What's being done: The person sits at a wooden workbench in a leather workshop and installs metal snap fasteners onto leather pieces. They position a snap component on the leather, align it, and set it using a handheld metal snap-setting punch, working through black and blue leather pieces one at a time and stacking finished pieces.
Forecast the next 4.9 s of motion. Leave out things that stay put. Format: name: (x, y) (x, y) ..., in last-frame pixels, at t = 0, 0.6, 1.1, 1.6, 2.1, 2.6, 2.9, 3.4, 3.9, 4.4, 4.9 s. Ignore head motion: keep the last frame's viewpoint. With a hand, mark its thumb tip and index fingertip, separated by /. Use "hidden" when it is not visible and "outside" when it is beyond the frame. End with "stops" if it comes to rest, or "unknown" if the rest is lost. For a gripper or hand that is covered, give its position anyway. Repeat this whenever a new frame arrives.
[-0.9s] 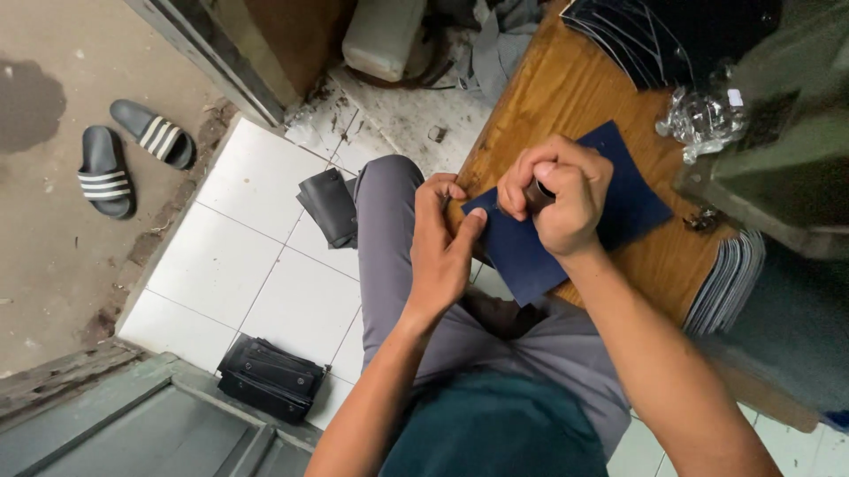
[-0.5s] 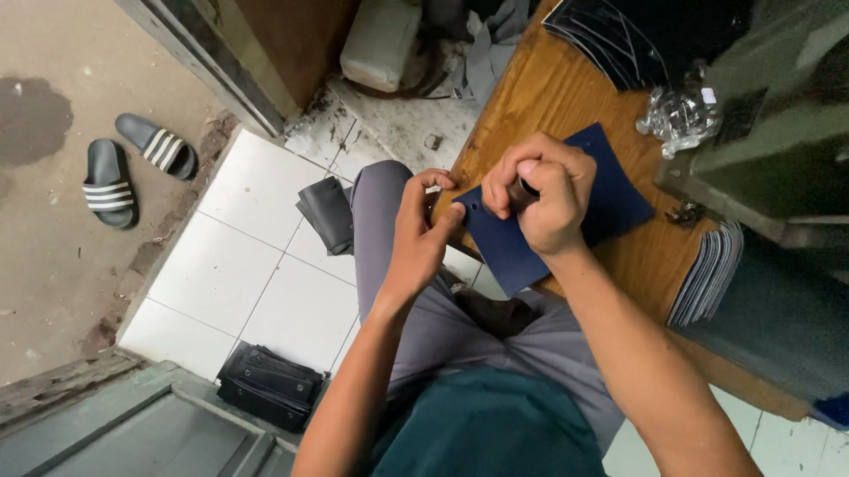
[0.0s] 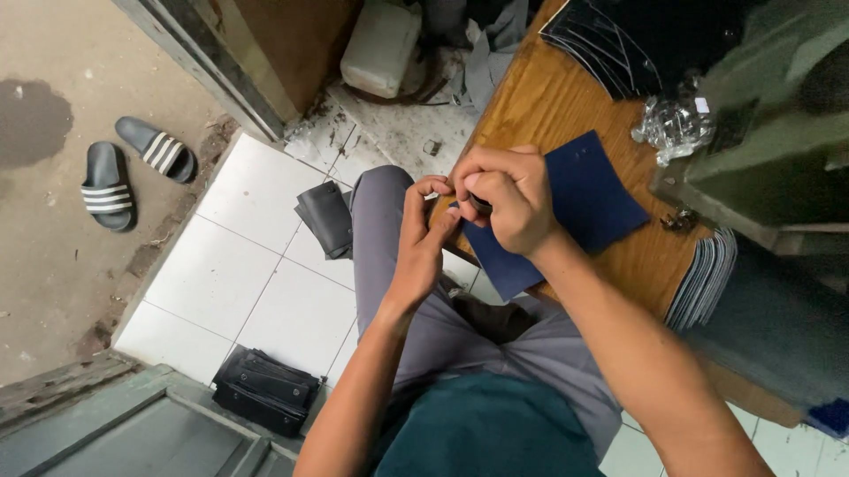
blue and black leather piece with snaps: (548, 215) (543, 215) (500, 230) (485, 213) (476, 232) (474, 223) (473, 225) (476, 230) stops
cylindrical metal snap-setting punch: (480, 204) (578, 212) (627, 244) (601, 272) (558, 187) (534, 182) (544, 199) (611, 214) (580, 213) (548, 198) (559, 193)
left hand: (454, 205)/(449, 188) (461, 207)/(446, 185) (427, 218)/(423, 201) (533, 245)/(541, 181) (530, 294)/(518, 188) (528, 279)/(514, 178) (529, 284)/(505, 175) (544, 283)/(500, 175) stops
right hand: (463, 174)/(462, 204) (609, 178)/(589, 190) (685, 220)/(659, 227) (648, 238)/(621, 251) (555, 143)/(543, 166) (528, 147)/(522, 173) (537, 161)/(530, 189) (678, 183)/(651, 197) (638, 190)/(613, 193) (560, 169)/(538, 183) (567, 165)/(548, 185)

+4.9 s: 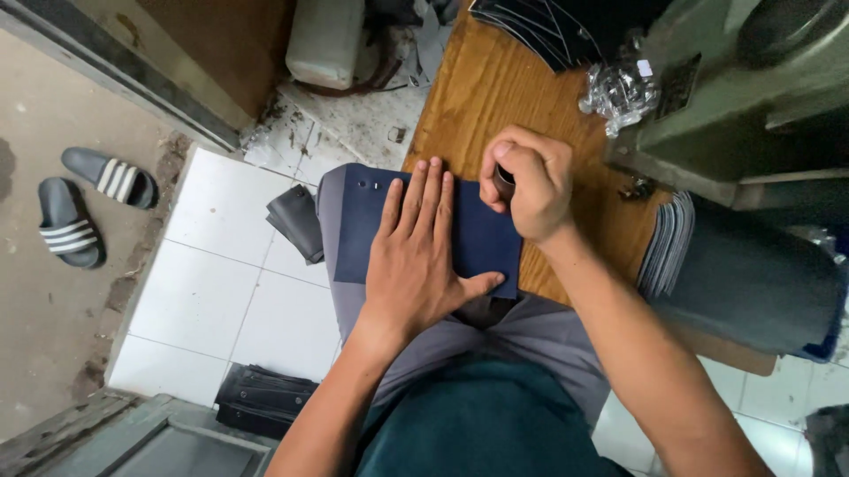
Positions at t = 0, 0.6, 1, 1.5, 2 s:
blue and black leather piece with snaps: (430, 231) (430, 233) (438, 235) (421, 242) (511, 161)
cylindrical metal snap-setting punch: (504, 180) (550, 191) (599, 192) (615, 189) (615, 189)
left hand: (507, 272)/(444, 172) (505, 274)/(442, 174) (347, 210)/(315, 180) (327, 236)/(343, 258) (438, 245)/(432, 213)
right hand: (503, 152)/(488, 175) (564, 165)/(544, 183) (646, 141)/(603, 162) (479, 272)/(463, 246) (523, 238)/(516, 202)

